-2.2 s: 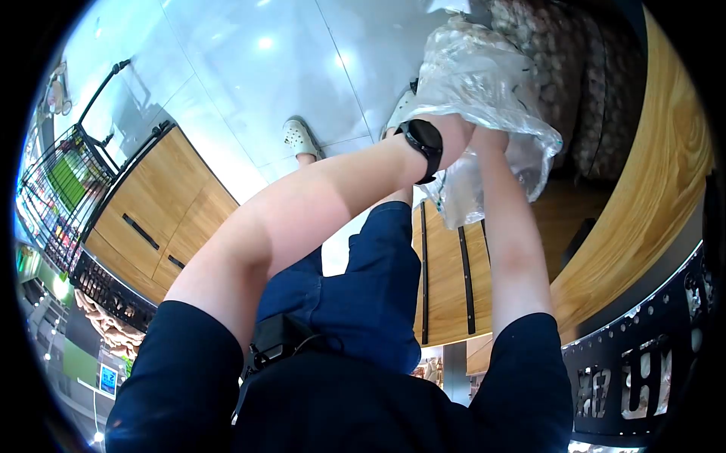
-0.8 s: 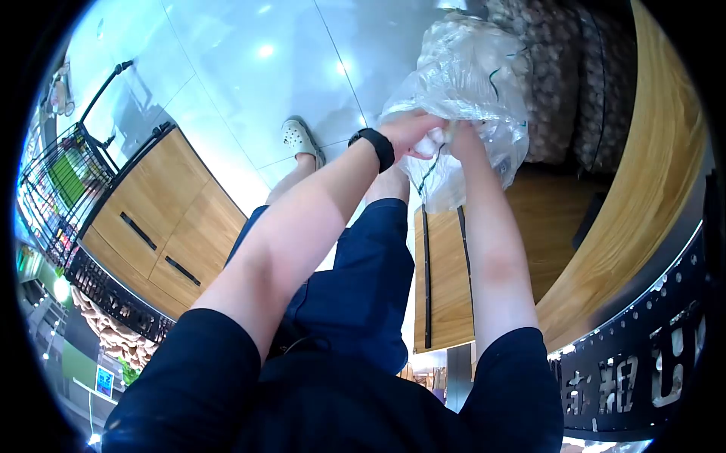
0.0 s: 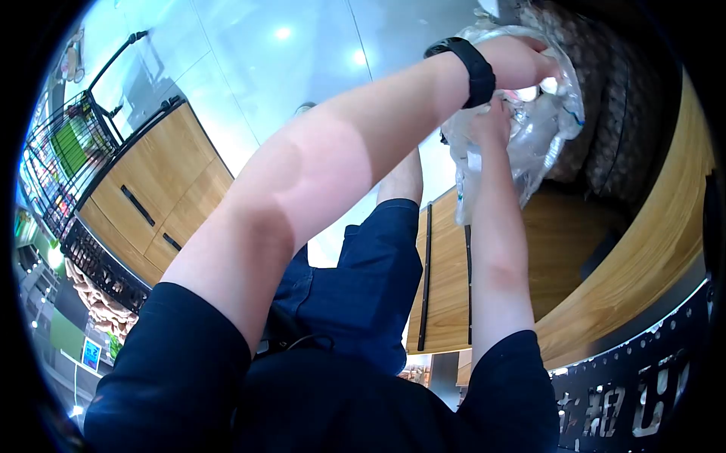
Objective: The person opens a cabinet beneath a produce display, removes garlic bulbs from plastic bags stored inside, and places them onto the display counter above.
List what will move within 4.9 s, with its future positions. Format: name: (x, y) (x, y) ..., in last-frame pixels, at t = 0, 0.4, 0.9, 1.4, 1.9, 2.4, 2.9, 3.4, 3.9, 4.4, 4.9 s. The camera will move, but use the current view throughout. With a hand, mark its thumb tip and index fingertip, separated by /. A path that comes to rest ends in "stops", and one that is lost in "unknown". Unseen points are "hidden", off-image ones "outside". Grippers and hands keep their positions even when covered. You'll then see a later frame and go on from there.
clear plastic bag of garlic: (516, 125) (518, 110) (522, 111) (512, 112) (507, 114) (507, 114) (507, 103) (495, 122) (495, 122) hidden hidden
handful of garlic bulbs: (533, 88) (532, 67) (537, 76) (531, 72) (509, 80) (504, 88) (502, 108) (543, 340) hidden hidden hidden
handful of garlic bulbs: hidden hidden hidden hidden hidden (483, 106) (492, 125) (519, 314) hidden hidden hidden
left hand: (556, 71)/(543, 58) (565, 61)/(546, 49) (568, 65)/(543, 43) (549, 57)/(539, 58) (539, 65)/(533, 65) (534, 74)/(521, 68) (516, 99)/(495, 97) (591, 340)/(588, 289) unknown
right hand: (474, 111)/(492, 95) (465, 123)/(476, 107) (482, 70)/(498, 55) (478, 75)/(491, 67) (472, 100)/(488, 89) (466, 107)/(477, 95) (480, 125)/(495, 121) (536, 255)/(516, 239) unknown

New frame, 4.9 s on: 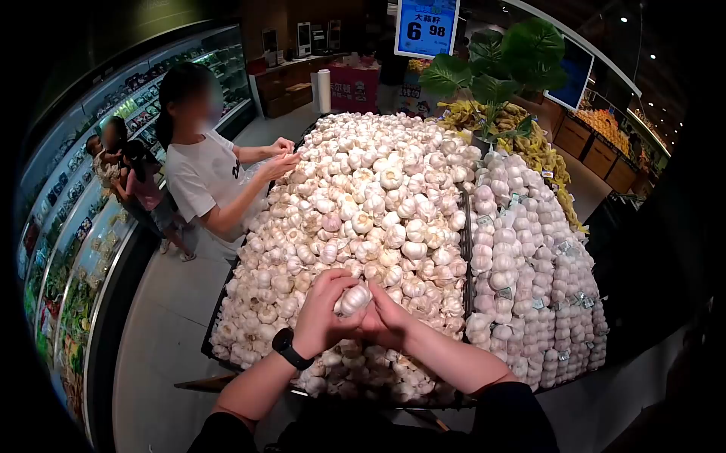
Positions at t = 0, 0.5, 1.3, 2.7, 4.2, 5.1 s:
handful of garlic bulbs: (353, 300) (438, 142) hidden hidden hidden hidden
handful of garlic bulbs: hidden hidden hidden hidden (312, 414) (303, 431)
left hand: (360, 312)/(352, 278) (311, 348)/(297, 324) (292, 425)/(283, 422) (276, 418)/(276, 422) (301, 408)/(312, 403) (298, 426)/(304, 420)
right hand: (363, 282)/(337, 288) (456, 126)/(448, 127) (296, 435)/(297, 435) (338, 412)/(329, 402) (308, 404)/(308, 400) (325, 417)/(319, 415)

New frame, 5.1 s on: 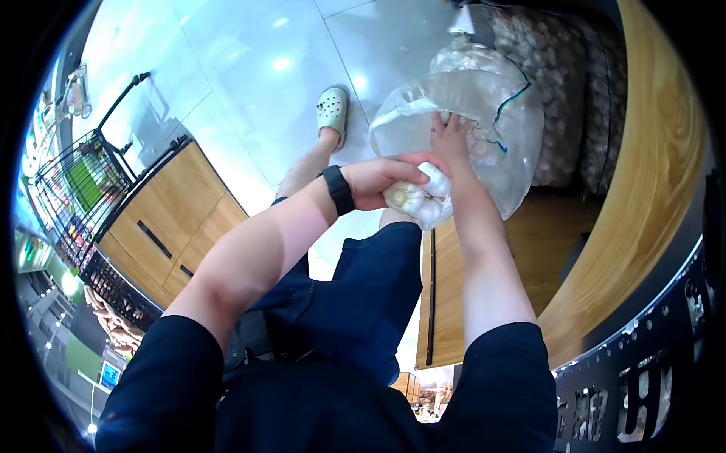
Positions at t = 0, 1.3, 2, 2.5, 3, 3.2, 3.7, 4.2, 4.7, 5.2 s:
clear plastic bag of garlic: (471, 125) (471, 125) (471, 125) (487, 130) (492, 127) (489, 123) (479, 126) (473, 123) stops
handful of garlic bulbs: (420, 195) (414, 203) (417, 193) (426, 188) (421, 174) (421, 178) (419, 178) (419, 180) (413, 178) (407, 178)
left hand: (428, 180)/(452, 174) (422, 199)/(444, 187) (423, 188)/(448, 177) (432, 178)/(460, 168) (426, 162)/(454, 150) (426, 166)/(453, 156) (426, 167)/(452, 156) (426, 170)/(452, 159) (421, 169)/(447, 156) (415, 169)/(440, 155)
right hand: (437, 133)/(434, 117) (459, 128)/(464, 122) (445, 113)/(456, 105) (502, 82)/(515, 77) (502, 82)/(519, 76) (498, 79)/(515, 71) (480, 103)/(498, 91) (457, 116)/(474, 109) (462, 119)/(467, 107) (473, 119)/(483, 113)

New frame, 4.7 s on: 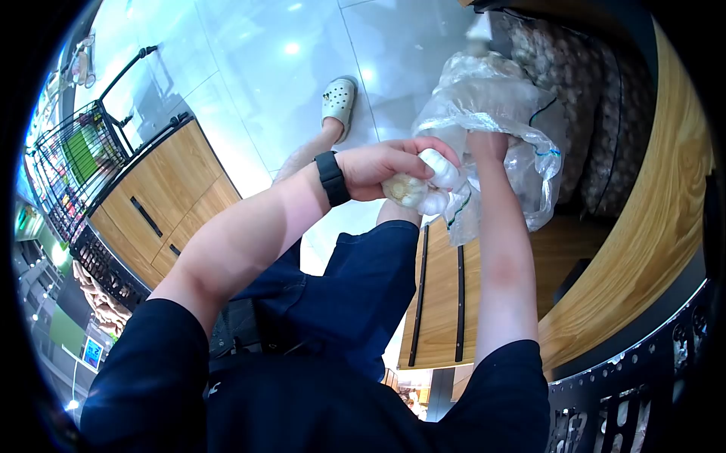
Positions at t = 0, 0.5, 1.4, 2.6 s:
right hand: (472, 125)/(478, 113) (482, 127)/(493, 122) (462, 138)/(473, 135) (451, 117)/(467, 96)

